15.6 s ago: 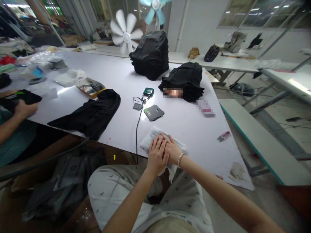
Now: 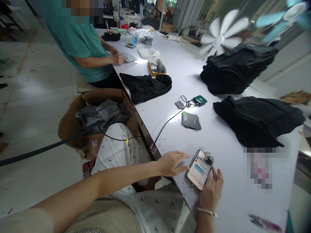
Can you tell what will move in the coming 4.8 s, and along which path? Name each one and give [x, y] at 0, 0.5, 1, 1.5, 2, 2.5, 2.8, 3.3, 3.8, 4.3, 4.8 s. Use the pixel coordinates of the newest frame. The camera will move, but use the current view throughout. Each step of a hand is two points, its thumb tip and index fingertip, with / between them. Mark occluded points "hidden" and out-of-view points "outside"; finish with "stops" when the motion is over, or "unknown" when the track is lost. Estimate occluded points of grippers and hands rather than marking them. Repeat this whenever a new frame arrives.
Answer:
left hand: [187, 170]/[190, 159] [197, 173]/[200, 154] [198, 175]/[199, 155] [198, 174]/[200, 155] [196, 173]/[200, 154] [195, 172]/[200, 154] [195, 172]/[201, 154] [192, 165]/[199, 153] [195, 169]/[200, 154] [199, 167]/[201, 152] [195, 166]/[194, 146]

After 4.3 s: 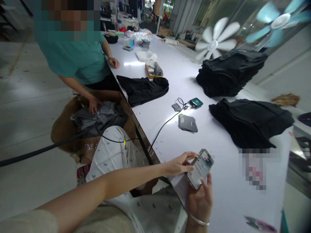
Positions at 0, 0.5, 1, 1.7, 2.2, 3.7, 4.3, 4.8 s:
left hand: [196, 170]/[198, 154] [192, 169]/[191, 149] [192, 172]/[199, 158] [191, 172]/[198, 158] [192, 167]/[196, 157] [193, 170]/[193, 156] [191, 177]/[196, 157] [192, 173]/[195, 157]
right hand: [204, 179]/[208, 170] [195, 174]/[210, 168] [196, 174]/[211, 170] [195, 174]/[212, 170] [192, 175]/[203, 168] stops

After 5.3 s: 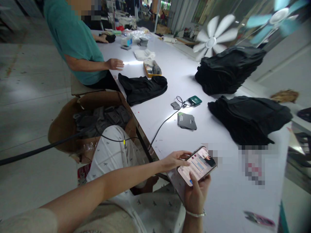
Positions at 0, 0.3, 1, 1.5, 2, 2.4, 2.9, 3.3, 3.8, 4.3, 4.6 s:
left hand: [191, 167]/[195, 155] [188, 168]/[195, 155] [186, 164]/[193, 153] stops

